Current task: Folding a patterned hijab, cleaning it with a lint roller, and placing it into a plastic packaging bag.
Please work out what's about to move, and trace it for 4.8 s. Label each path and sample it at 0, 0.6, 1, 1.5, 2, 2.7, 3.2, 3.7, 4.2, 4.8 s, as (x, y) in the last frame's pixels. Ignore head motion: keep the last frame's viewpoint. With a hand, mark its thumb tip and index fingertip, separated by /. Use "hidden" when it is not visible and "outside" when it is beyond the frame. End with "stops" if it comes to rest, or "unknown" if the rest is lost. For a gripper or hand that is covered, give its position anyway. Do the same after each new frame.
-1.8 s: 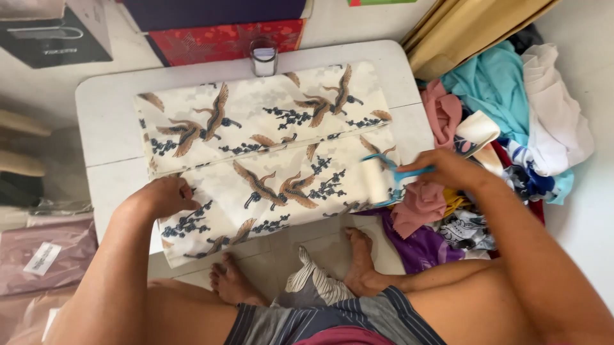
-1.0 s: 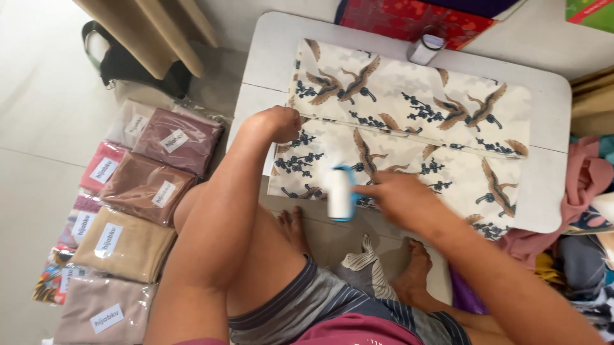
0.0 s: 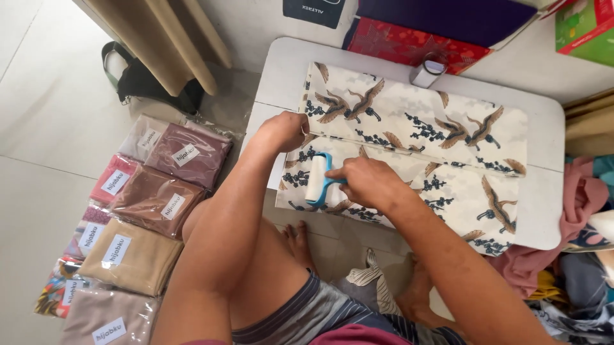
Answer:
cream hijab with crane pattern: (408, 156) (408, 156) (408, 156) (408, 156) (408, 156) (408, 156) (408, 156) (425, 139) (445, 126) (429, 122)
blue-handled lint roller: (325, 179) (424, 185) (549, 208) (535, 179) (603, 120) outside stops
left hand: (299, 136)/(304, 135) (301, 151)/(310, 146) (307, 151)/(309, 148) (316, 152)/(317, 147) (325, 145)/(326, 140) (309, 194)/(334, 168) (310, 183)/(347, 181) (322, 181)/(335, 177) (329, 160)/(327, 154) (289, 166)/(294, 162)
right hand: (344, 187)/(331, 179) (447, 195)/(426, 182) (579, 224)/(558, 206) (536, 196)/(537, 183) (612, 153)/(606, 128) outside (484, 224)/(467, 206) (503, 227)/(492, 204) (547, 197)/(532, 181) (543, 220)/(526, 203)

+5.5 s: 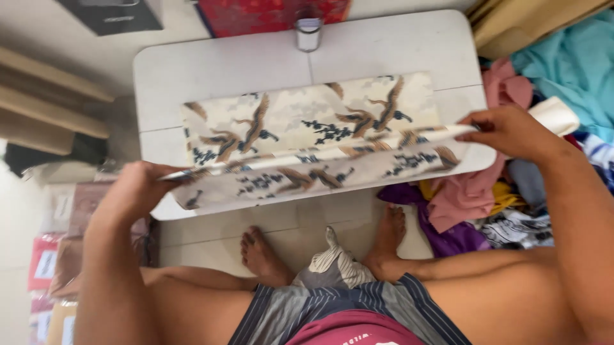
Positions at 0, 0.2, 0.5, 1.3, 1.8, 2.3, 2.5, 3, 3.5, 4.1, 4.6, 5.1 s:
cream hijab with crane pattern: (317, 142) (320, 132) (315, 130) (300, 116) (303, 130) stops
blue-handled lint roller: outside outside outside outside outside outside outside (328, 81) (417, 88) (451, 81) (420, 82) (431, 126)
left hand: (180, 188)/(184, 172) (177, 152)/(182, 140) (182, 131)/(182, 137) (176, 107)/(164, 98) (251, 139)/(228, 104) (270, 163)/(251, 119) (258, 159)/(243, 123) (241, 153)/(242, 123) (239, 157)/(240, 113) (239, 149)/(241, 115) (255, 154)/(244, 117) (252, 152)/(245, 116)
right hand: (468, 140)/(461, 132) (463, 108)/(458, 98) (448, 93)/(444, 85) (426, 59)/(445, 46) (365, 115)/(377, 72) outside outside (356, 89)/(342, 71) (445, 91)/(427, 86) (467, 88)/(450, 77) (425, 109)/(425, 90) (438, 140)/(435, 131)

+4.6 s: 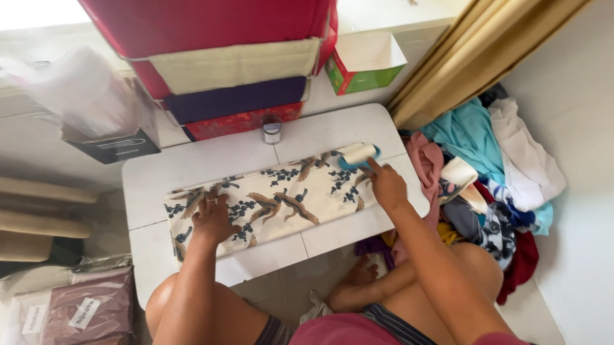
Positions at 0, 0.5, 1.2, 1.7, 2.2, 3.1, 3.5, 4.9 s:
blue-handled lint roller: (362, 159) (376, 191) (374, 194) (313, 210) (367, 195) (192, 254) (195, 253) (295, 193)
left hand: (237, 230)/(224, 198) (235, 228)/(226, 198) (236, 231)/(226, 197) (235, 232)/(227, 196) (231, 236)/(225, 199) (178, 233)/(169, 222) (166, 232)/(155, 223) (202, 236)/(196, 205)
right hand: (371, 175)/(368, 160) (385, 198)/(383, 190) (385, 205)/(381, 193) (332, 209)/(314, 202) (384, 196)/(373, 185) (227, 240)/(209, 237) (232, 236)/(215, 234) (319, 187)/(307, 179)

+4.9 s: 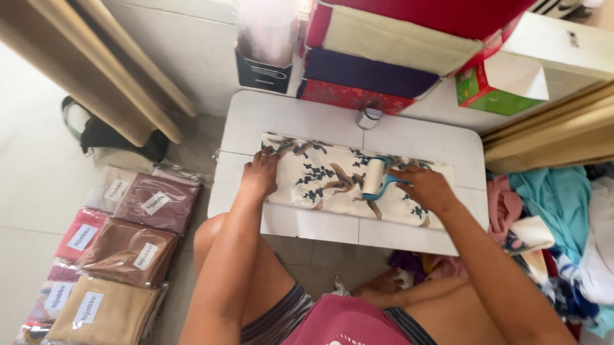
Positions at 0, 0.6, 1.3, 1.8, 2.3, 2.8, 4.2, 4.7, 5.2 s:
blue-handled lint roller: (382, 178) (283, 139) (316, 160) (442, 184) (439, 201) (442, 180) (418, 163) (420, 189) (417, 220)
left hand: (270, 185)/(276, 156) (246, 162)/(250, 145) (266, 177)/(271, 155) (268, 174)/(268, 154) (286, 177)/(286, 146) (284, 184)/(286, 152) (287, 190)/(288, 150) stops
right hand: (397, 185)/(388, 172) (297, 147)/(286, 133) (331, 167)/(323, 157) (459, 189)/(453, 182) (445, 216)/(447, 202) (445, 194)/(448, 184) (420, 175)/(423, 164) (420, 203)/(424, 192) (419, 234)/(422, 222)

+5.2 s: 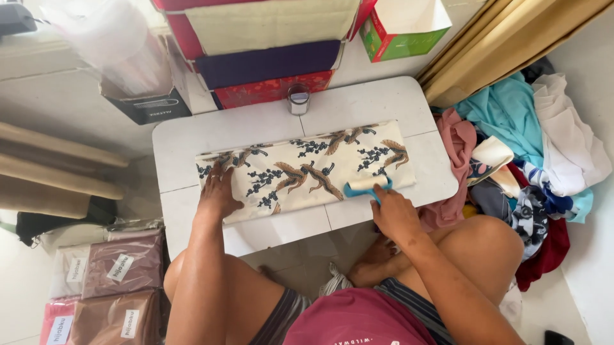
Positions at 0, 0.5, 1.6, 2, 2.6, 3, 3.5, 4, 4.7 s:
blue-handled lint roller: (369, 188) (321, 139) (334, 205) (292, 158) (296, 179) (313, 185) (218, 213) (259, 169) (318, 144)
left hand: (241, 207)/(229, 170) (238, 208)/(229, 169) (228, 206)/(222, 169) (223, 201)/(223, 170) (217, 199)/(221, 171) (212, 190)/(210, 169) (199, 187)/(193, 170) (193, 188)/(189, 170) (222, 193)/(213, 172)
right hand: (375, 202)/(376, 187) (326, 153)/(327, 139) (340, 220)/(342, 204) (296, 177)/(300, 160) (299, 196)/(302, 180) (334, 187)/(321, 176) (235, 210)/(221, 202) (273, 165)/(261, 160) (337, 145)/(324, 137)

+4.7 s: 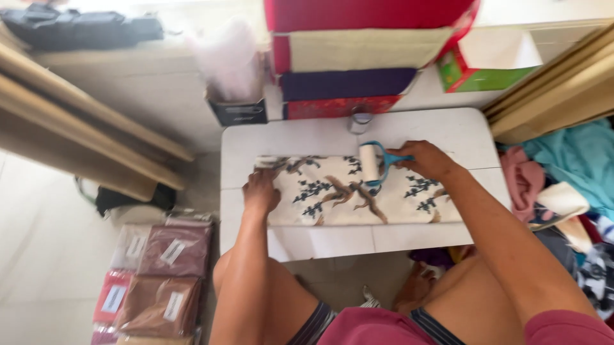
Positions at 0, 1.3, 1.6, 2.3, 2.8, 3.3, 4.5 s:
cream hijab with crane pattern: (360, 190) (360, 190) (360, 190) (360, 190) (375, 185) (404, 179) (351, 189)
blue-handled lint roller: (380, 161) (514, 62) stops
left hand: (276, 193)/(270, 172) (283, 190)/(274, 171) (295, 181)/(282, 163) (309, 182)/(284, 166) (325, 182)/(299, 166) (412, 169)/(386, 146) (305, 166)/(291, 141)
right hand: (398, 165)/(386, 155) (446, 149)/(468, 161) (435, 165)/(452, 167) (451, 156)/(468, 145) (442, 157)/(451, 158) (479, 145)/(488, 138) (353, 184)/(358, 163)

